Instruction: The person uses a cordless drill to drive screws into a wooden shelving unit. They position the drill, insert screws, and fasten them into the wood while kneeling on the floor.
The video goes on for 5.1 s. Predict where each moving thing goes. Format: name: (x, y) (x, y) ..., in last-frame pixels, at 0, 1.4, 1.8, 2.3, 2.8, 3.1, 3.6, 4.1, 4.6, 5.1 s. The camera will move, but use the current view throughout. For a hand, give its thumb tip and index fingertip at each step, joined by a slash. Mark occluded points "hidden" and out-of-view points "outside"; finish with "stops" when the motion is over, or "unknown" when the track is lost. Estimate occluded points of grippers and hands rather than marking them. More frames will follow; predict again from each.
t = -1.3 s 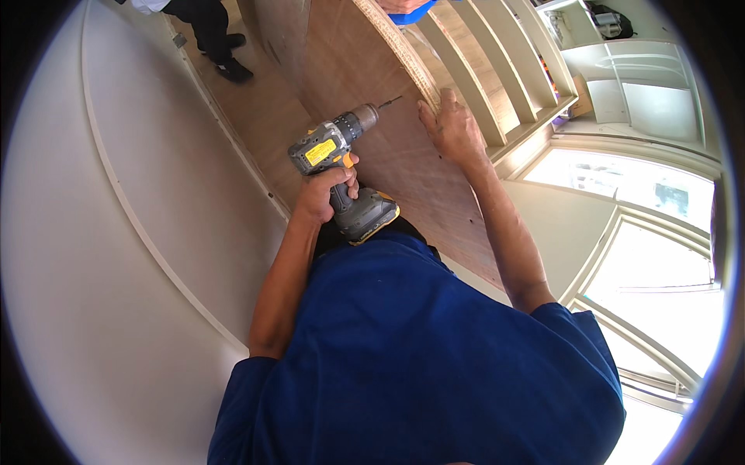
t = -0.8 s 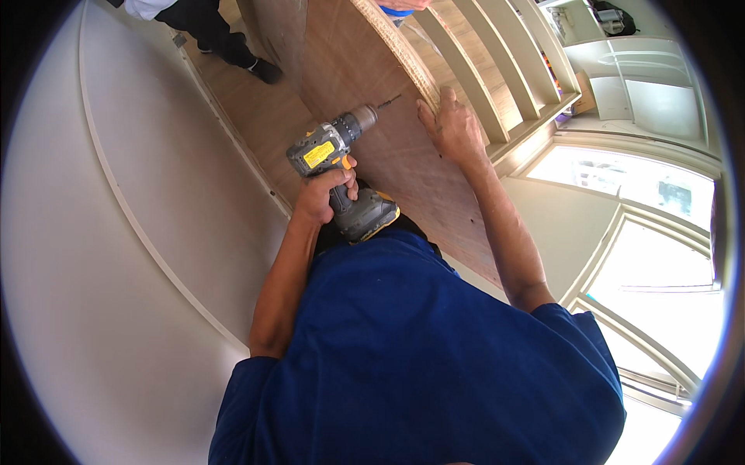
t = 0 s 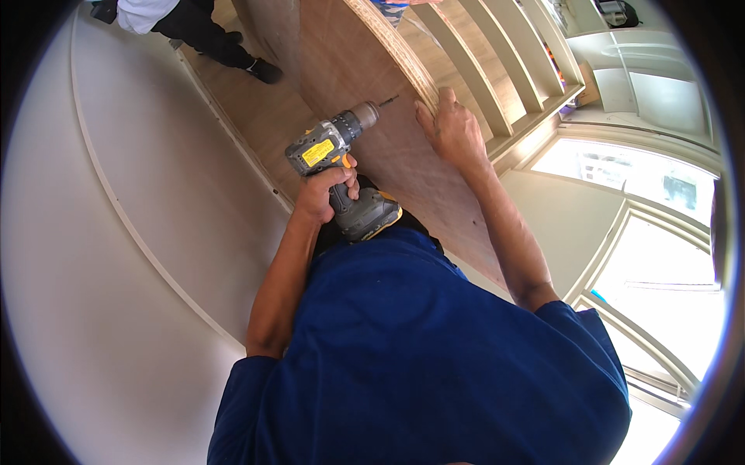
gray and yellow cordless drill: (333, 162) (291, 169) (283, 174) (289, 164) (282, 166) (281, 171) (281, 171) (268, 168) (267, 149) (264, 149)
left hand: (347, 173)/(353, 163) (295, 175)/(303, 151) (294, 185)/(301, 166) (300, 175)/(307, 158) (293, 173)/(297, 158) (294, 176)/(294, 159) (296, 182)/(293, 164) (285, 177)/(283, 161) (279, 163)/(279, 151) (277, 160)/(278, 151)
right hand: (418, 106)/(444, 103) (418, 108)/(430, 83) (402, 105)/(411, 64) (399, 104)/(407, 64) (395, 117)/(400, 73) (455, 31)/(454, 27) outside outside outside outside

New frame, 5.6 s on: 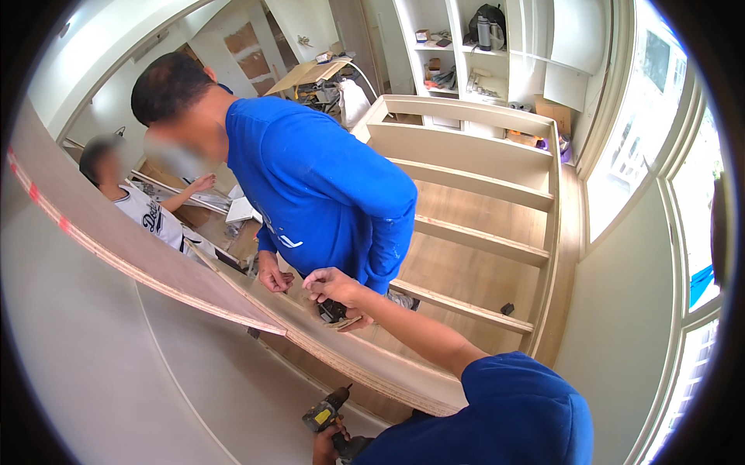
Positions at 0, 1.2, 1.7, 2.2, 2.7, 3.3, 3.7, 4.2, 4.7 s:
gray and yellow cordless drill: (327, 420) (315, 431) (314, 426) (331, 433) (332, 428) (340, 425) stops
black screw: (307, 287) (340, 379) (337, 369) (346, 377) (349, 369) (353, 363) stops
left hand: (337, 427)/(338, 418) (323, 440)/(329, 413) (325, 433)/(327, 410) (339, 437)/(342, 421) (341, 434)/(346, 417) (351, 430)/(356, 414) (353, 432)/(359, 418) stops
right hand: (309, 288)/(305, 288) (347, 368)/(339, 359) (342, 363)/(339, 357) (350, 371)/(348, 370) (354, 363)/(351, 362) (368, 381)/(372, 351) (376, 365)/(389, 338) stops

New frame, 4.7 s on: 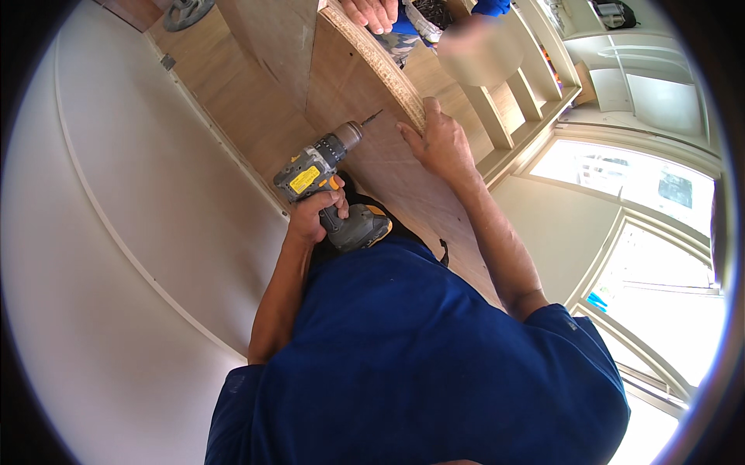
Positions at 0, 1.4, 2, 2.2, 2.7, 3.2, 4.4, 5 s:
gray and yellow cordless drill: (320, 183) (288, 187) (258, 193) (260, 191) (309, 171) (317, 170) stops
left hand: (334, 195)/(341, 181) (298, 192)/(310, 172) (269, 199)/(272, 181) (271, 197)/(275, 179) (318, 186)/(322, 163) (328, 184)/(334, 164) (335, 182)/(339, 163) (338, 183)/(339, 165)
right hand: (401, 128)/(428, 107) (395, 132)/(420, 115) (389, 107)/(379, 52) (383, 106)/(375, 48) (372, 109)/(371, 66) (368, 94)/(383, 73) (386, 97)/(376, 71) (376, 89)/(384, 72)

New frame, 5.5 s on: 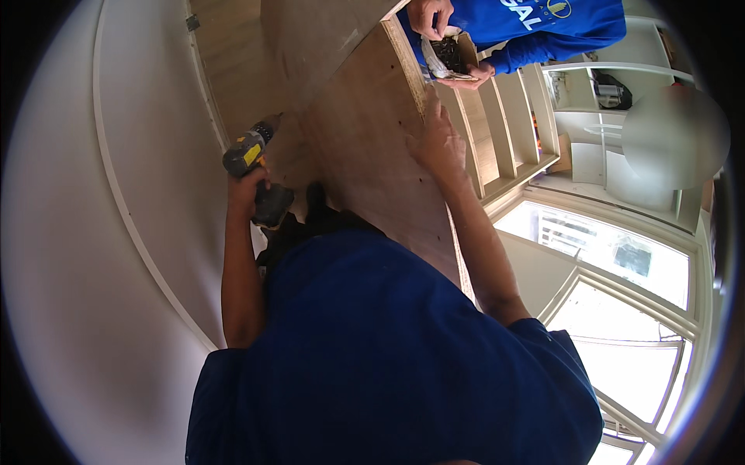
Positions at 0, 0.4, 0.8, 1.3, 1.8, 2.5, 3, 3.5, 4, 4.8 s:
gray and yellow cordless drill: (255, 165) (257, 171) (255, 165) (235, 149) (229, 162) (228, 179) (247, 176) (256, 172) (266, 150) (248, 170)
small cardboard box of black screws: (449, 55) (449, 55) (449, 55) (449, 55) (449, 55) (449, 55) (449, 55) (449, 55) (452, 1) outside
left hand: (267, 168)/(266, 154) (269, 177)/(267, 164) (266, 174)/(269, 163) (244, 160)/(243, 158) (237, 171)/(234, 171) (239, 181)/(237, 178) (260, 185)/(254, 184) (264, 181)/(259, 183) (272, 160)/(269, 158) (263, 180)/(258, 172)
right hand: (408, 133)/(434, 85) (407, 125)/(438, 86) (416, 158)/(441, 117) (437, 300)/(460, 300) (435, 298)/(455, 301) (480, 155)/(486, 119) outside outside (459, 19)/outside outside

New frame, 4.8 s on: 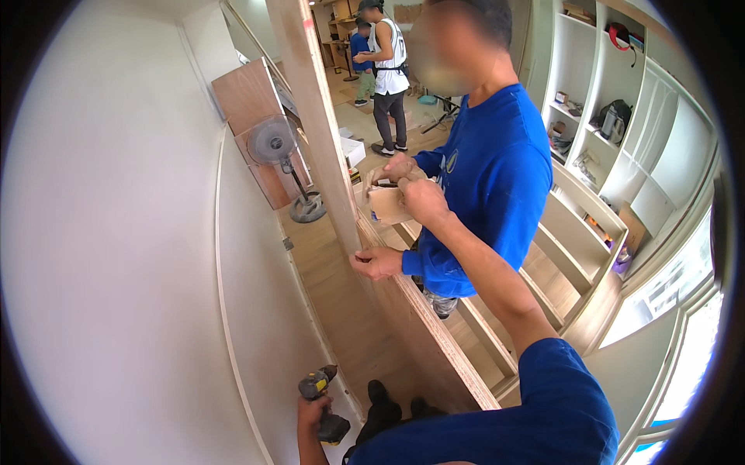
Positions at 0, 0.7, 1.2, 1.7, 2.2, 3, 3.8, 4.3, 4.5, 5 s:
gray and yellow cordless drill: (318, 393) (324, 388) (332, 394) (335, 397) (335, 393) (334, 392) (333, 387) (330, 387) (334, 387) (343, 380)
small cardboard box of black screws: (388, 198) (323, 263) (314, 313) (349, 355) (359, 377) (382, 388) (366, 422) stops
black screw: hidden hidden hidden hidden hidden hidden hidden (372, 359) (373, 332) (375, 327)
left hand: (330, 400)/(326, 394) (335, 392)/(333, 387) (342, 394)/(340, 391) (343, 396)/(340, 390) (342, 392)/(340, 386) (341, 390)/(340, 382) (340, 387)/(336, 379) (337, 386)/(338, 377) (339, 386)/(341, 375) (348, 383)/(354, 374)
right hand: (403, 197)/(406, 194) (339, 235)/(342, 228) (335, 319)/(338, 313) (366, 367)/(367, 365) (376, 382)/(376, 383) (392, 388)/(396, 379) (381, 370)/(382, 368) (371, 356)/(369, 351) (372, 329)/(370, 326) (374, 324)/(374, 318)

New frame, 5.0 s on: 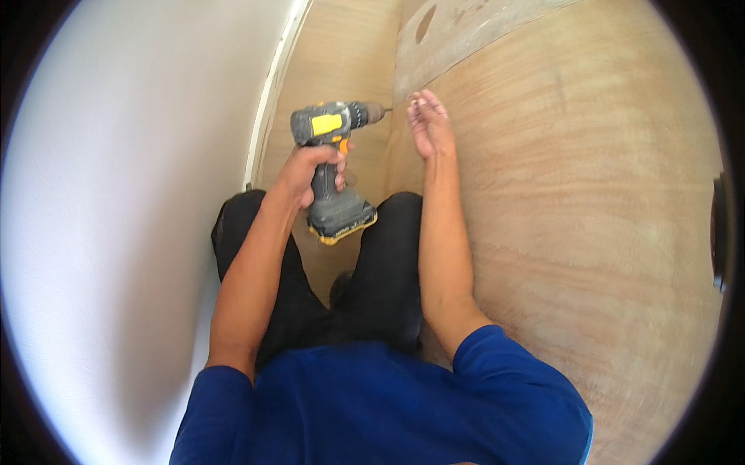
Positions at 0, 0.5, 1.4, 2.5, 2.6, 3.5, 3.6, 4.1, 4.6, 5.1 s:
black screw: (416, 103) (417, 100) (398, 105) (405, 117) stops
left hand: (337, 155)/(350, 146) (340, 149)/(360, 146) (340, 152)/(352, 148) (347, 138)/(354, 147) stops
right hand: (420, 99)/(422, 92) (422, 94)/(423, 93) (404, 100)/(402, 97) (403, 116)/(407, 115) (404, 116)/(408, 115) (398, 123)/(401, 121) (400, 123)/(404, 121) (407, 121)/(408, 118) (349, 161)/(373, 145) (325, 185)/(357, 150)

